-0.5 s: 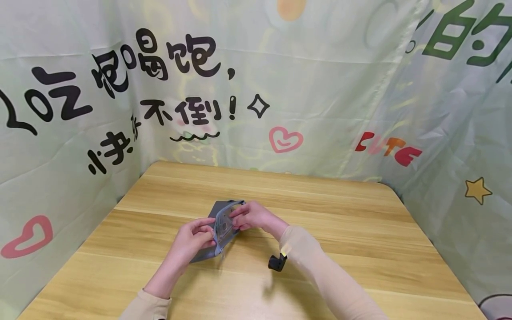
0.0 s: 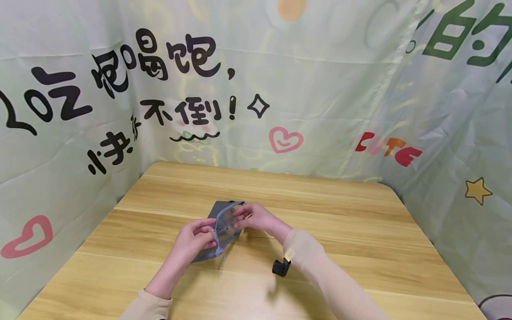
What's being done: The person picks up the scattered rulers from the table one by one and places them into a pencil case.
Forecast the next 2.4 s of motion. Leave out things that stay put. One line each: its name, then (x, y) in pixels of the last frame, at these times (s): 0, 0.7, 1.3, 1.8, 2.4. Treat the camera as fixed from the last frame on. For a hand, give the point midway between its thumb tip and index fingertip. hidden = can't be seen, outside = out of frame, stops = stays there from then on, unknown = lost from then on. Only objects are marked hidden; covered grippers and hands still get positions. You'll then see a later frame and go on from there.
blue mesh pencil case: (219, 230) (225, 229) (233, 226) (240, 225) (244, 227)
left hand: (219, 229) (227, 230) (244, 229) (257, 233) (261, 236)
right hand: (237, 223) (253, 222) (275, 219) (283, 219) (292, 219)

